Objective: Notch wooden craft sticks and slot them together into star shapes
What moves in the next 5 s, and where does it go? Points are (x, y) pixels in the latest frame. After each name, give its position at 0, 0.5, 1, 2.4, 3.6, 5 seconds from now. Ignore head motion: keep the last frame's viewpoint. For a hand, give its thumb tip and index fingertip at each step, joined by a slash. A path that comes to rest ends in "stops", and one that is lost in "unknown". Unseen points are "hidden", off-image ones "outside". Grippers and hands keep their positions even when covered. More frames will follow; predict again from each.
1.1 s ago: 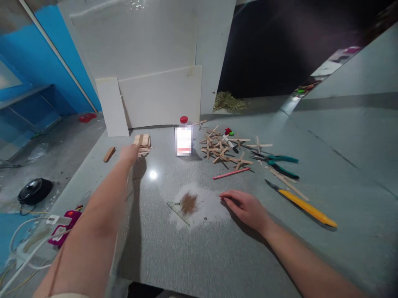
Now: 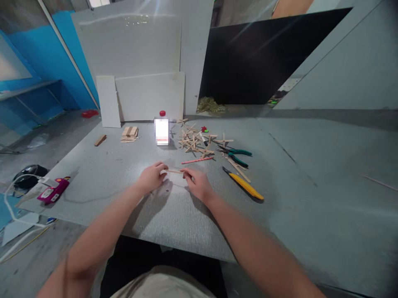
wooden craft stick: (175, 171) (175, 175) (175, 176) (175, 178) (174, 182) (174, 182)
pink pencil: (197, 161) (197, 161) (197, 161) (197, 161) hidden (190, 184)
clear plastic set square: (152, 185) (150, 180) (150, 180) (151, 180) (148, 181) (163, 188)
left hand: (169, 176)/(168, 171) (154, 188)/(153, 177) (155, 186)/(154, 175) (152, 179)/(153, 174) (155, 187)/(149, 177) (164, 188)/(163, 185)
right hand: (179, 177)/(179, 171) (179, 178)/(178, 172) (180, 178)/(180, 175) (184, 180)/(181, 179) unknown

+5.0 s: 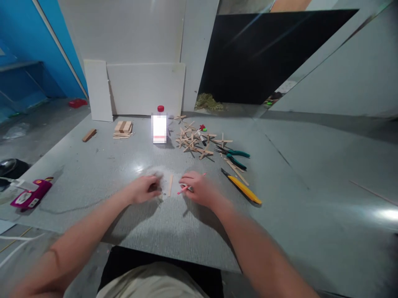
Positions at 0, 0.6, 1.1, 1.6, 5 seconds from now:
wooden craft stick: (171, 185) (170, 172) stops
pink pencil: (188, 187) (180, 175) stops
clear plastic set square: (159, 190) (163, 166) (167, 169) (164, 162) (168, 164)
left hand: (161, 192)/(160, 188) (164, 161)/(162, 155) (166, 169)/(170, 166) (158, 158)/(166, 155) (166, 162)/(170, 160)
right hand: (183, 186)/(179, 187) (174, 179)/(170, 181) (177, 179)/(171, 180) (176, 177)/(171, 179) (175, 181)/(169, 175)

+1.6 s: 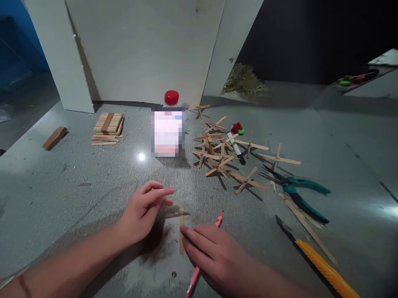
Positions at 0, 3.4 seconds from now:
wooden craft stick: (182, 231) (186, 224)
pink pencil: (205, 255) (200, 243)
clear plastic set square: (170, 210) (181, 241)
left hand: (160, 199)/(174, 195) (176, 239)/(186, 230)
right hand: (194, 248)/(183, 244) (189, 248)/(179, 230)

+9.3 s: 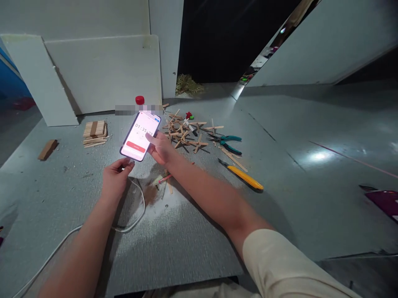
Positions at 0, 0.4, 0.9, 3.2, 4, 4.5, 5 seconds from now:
smartphone with lit screen: (141, 136) (143, 134) (142, 134) (140, 136) (148, 132) stops
white charging cable: (114, 229) (114, 228) (112, 229) (59, 182) (73, 179) (71, 176) (75, 174)
left hand: (135, 164)/(132, 159) (133, 163)/(131, 157) (133, 162)/(130, 159) (130, 149)/(122, 130) (132, 146)/(132, 124) (132, 145)/(128, 123) (138, 159)/(139, 146)

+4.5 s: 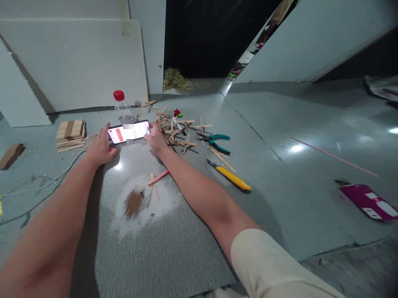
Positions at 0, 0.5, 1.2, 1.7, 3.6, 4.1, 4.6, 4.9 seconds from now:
pink pencil: (164, 175) (164, 175) (168, 173) (175, 194) stops
clear plastic set square: (146, 196) (146, 196) (150, 199) (152, 197) (151, 194) (151, 193) (151, 196) (153, 193)
white charging cable: (49, 184) (68, 173) stops
left hand: (114, 148)/(109, 124) (119, 165)/(120, 150) (151, 204)/(155, 196) (156, 203)/(155, 193) unknown
right hand: (144, 136)/(146, 125) (144, 138)/(147, 127) (172, 175)/(166, 177) (165, 195)/(159, 191) (167, 197)/(161, 192) stops

